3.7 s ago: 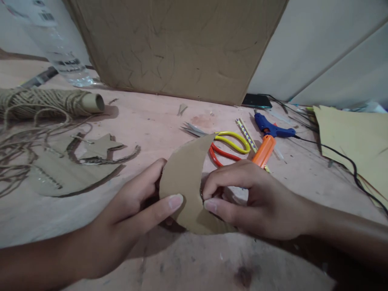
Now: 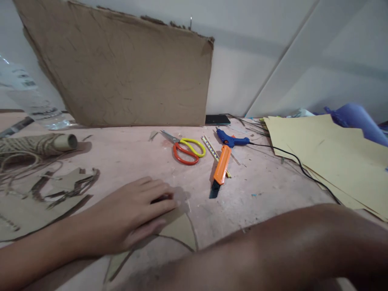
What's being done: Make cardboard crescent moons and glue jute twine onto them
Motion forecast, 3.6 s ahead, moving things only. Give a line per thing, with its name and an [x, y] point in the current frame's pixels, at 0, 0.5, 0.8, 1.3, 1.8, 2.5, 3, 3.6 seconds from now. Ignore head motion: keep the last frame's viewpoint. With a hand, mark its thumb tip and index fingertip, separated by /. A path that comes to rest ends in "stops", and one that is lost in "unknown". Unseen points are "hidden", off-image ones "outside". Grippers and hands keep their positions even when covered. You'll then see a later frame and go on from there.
cardboard crescent moon: [173, 226] [156, 228] stops
orange utility knife: [221, 167] [217, 166] [185, 137] [139, 137] [130, 133] stops
left hand: [162, 215]/[176, 212] [124, 197]/[135, 199] [122, 212]/[129, 219] [122, 207]/[128, 216] [121, 221]/[121, 213] [124, 245]/[121, 245] [126, 236]/[121, 247] [118, 257]/[117, 259]

